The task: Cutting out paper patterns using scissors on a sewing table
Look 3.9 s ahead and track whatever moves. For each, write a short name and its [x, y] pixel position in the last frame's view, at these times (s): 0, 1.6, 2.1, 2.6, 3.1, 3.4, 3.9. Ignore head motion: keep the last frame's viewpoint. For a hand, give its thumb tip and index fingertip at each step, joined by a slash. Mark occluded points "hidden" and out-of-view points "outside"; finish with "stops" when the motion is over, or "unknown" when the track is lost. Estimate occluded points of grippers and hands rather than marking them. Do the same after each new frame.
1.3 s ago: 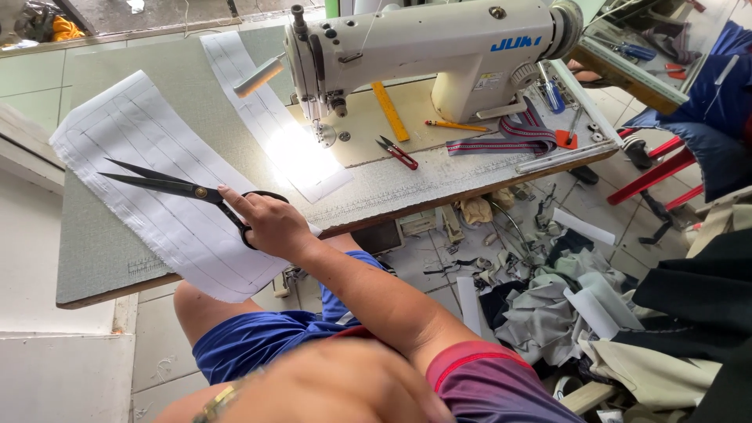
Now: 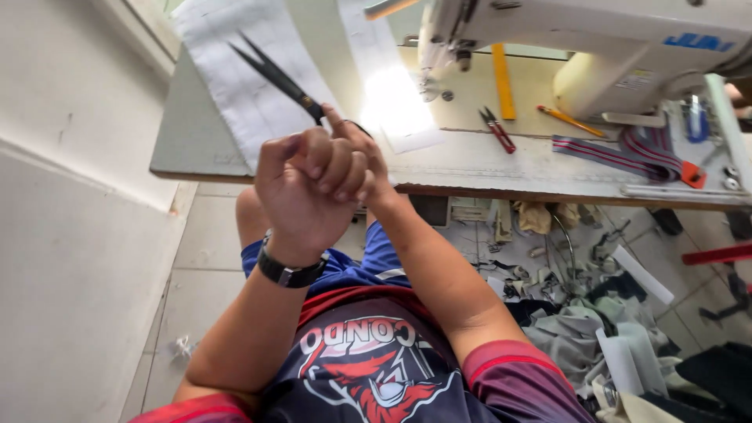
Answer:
large black scissors: [305, 102] [333, 95] [342, 76] [372, 207] [376, 224] [370, 219] [389, 219]
wide white pattern sheet: [253, 76] [278, 147] [282, 96] [272, 73] [269, 78] [268, 77] [280, 95]
left hand: [290, 143]/[307, 176] [266, 101]/[266, 106] [307, 124]/[292, 97] [311, 113]/[293, 93] stops
right hand: [334, 142]/[323, 105] [329, 128]/[349, 84] [330, 138]/[360, 89] [362, 258]/[373, 213] [375, 277]/[383, 228] [374, 278]/[380, 234] [388, 273]/[399, 233]

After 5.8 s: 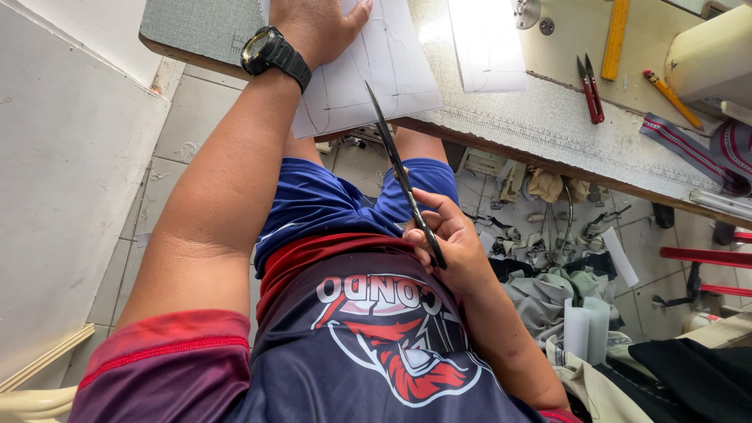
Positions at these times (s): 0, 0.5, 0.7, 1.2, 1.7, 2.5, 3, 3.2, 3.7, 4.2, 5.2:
large black scissors: [403, 176] [404, 178] [403, 174] [400, 174] [398, 175] [399, 170] [401, 181] [401, 181] [401, 191] [406, 214] [396, 153]
wide white pattern sheet: hidden hidden hidden [365, 51] [371, 47] [353, 13] [364, 55] [367, 59] [366, 60] [369, 64] [364, 77]
right hand: [410, 234]/[411, 194] [412, 236]/[413, 194] [410, 232]/[411, 192] [405, 230]/[408, 190] [397, 230]/[402, 188] [391, 231]/[399, 193] [401, 233]/[406, 193] [398, 225]/[402, 187] [396, 232]/[403, 191] [392, 229]/[400, 189] [390, 217]/[397, 178]

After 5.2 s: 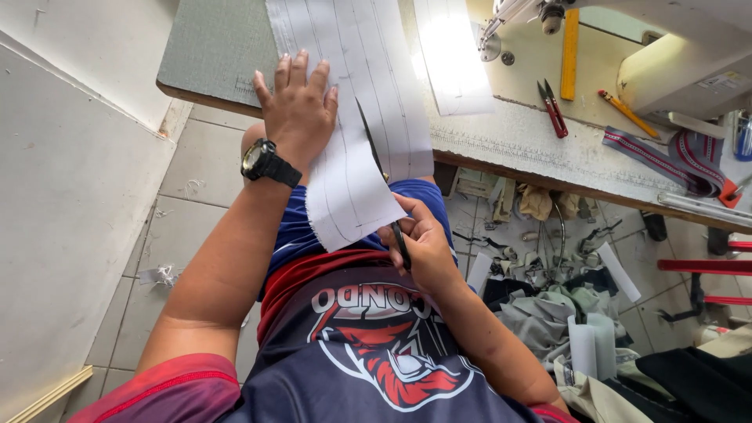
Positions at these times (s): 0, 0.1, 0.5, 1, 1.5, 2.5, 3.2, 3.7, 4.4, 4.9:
large black scissors: [383, 174] [382, 175] [380, 178] [386, 181] [384, 180] [391, 190] [390, 190] [392, 190] [393, 187] [393, 183]
wide white pattern sheet: [353, 112] [351, 112] [356, 110] [359, 116] [358, 112] [361, 119] [362, 116] [362, 117] [360, 119] [362, 124]
left hand: [333, 90]/[326, 63] [334, 91]/[326, 65] [341, 106]/[332, 80] [333, 69]/[324, 30] [337, 89]/[328, 65] [334, 74]/[323, 48] [337, 74]/[323, 48] [337, 75]/[323, 49] [340, 78]/[325, 48] [343, 85]/[328, 55]
right hand: [380, 230]/[386, 196] [381, 230]/[389, 196] [376, 226]/[386, 193] [386, 240]/[392, 204] [384, 230]/[389, 194] [391, 242]/[396, 209] [392, 244]/[398, 211] [393, 243]/[399, 210] [403, 244]/[399, 203] [390, 233]/[395, 200]

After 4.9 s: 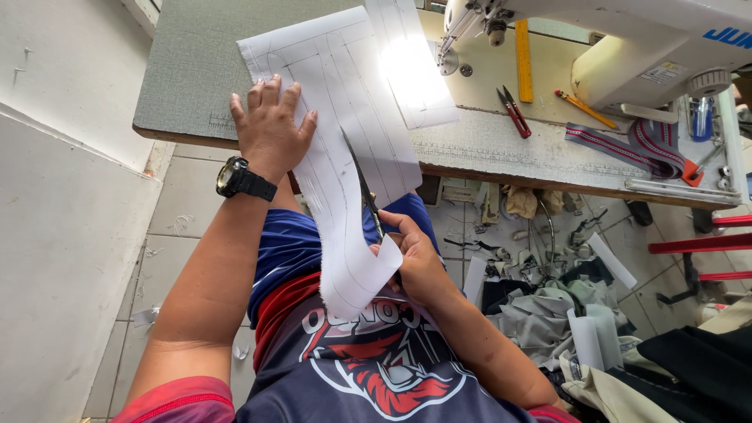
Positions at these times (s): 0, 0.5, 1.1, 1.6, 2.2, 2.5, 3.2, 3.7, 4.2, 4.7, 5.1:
large black scissors: [369, 200] [369, 195] [369, 189] [369, 190] [368, 188] [368, 186] [373, 193] [372, 194] [366, 183] [361, 172] [357, 162]
wide white pattern sheet: [336, 147] [333, 157] [334, 162] [336, 162] [337, 168] [337, 172] [340, 184] [340, 188] [344, 192] [342, 194] [335, 192]
left hand: [314, 113]/[297, 87] [316, 125]/[300, 103] [315, 109]/[306, 90] [315, 108]/[308, 89] [318, 114]/[312, 95] [321, 118]/[314, 98] [315, 110]/[313, 97] [313, 110]/[313, 98] [312, 112]/[314, 100] stops
right hand: [371, 248]/[374, 215] [364, 247]/[373, 210] [373, 251]/[375, 213] [377, 252]/[378, 214] [372, 239]/[373, 206] [371, 240]/[372, 205] [375, 246]/[375, 210] [375, 246]/[376, 210] [371, 239]/[371, 203] [360, 221]/[362, 190] [357, 202]/[359, 175]

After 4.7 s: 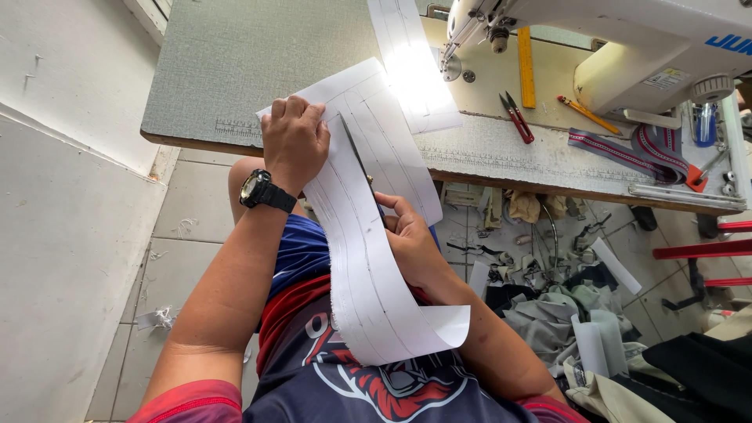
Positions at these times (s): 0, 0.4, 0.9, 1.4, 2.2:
large black scissors: [368, 179] [364, 169] [359, 150] [343, 77] outside
wide white pattern sheet: [348, 200] [341, 198] [333, 197] [329, 206] [344, 195]
white pattern strip: hidden hidden [398, 142] [373, 72] [346, 66]
left hand: [321, 123]/[322, 110] [322, 124]/[324, 110] [322, 125]/[322, 109] [326, 134]/[288, 96] [358, 133]/[292, 84]
right hand: [366, 228]/[369, 196] [363, 209]/[365, 182] [358, 183]/[362, 160] [342, 87]/[344, 80] [377, 69]/[386, 19]

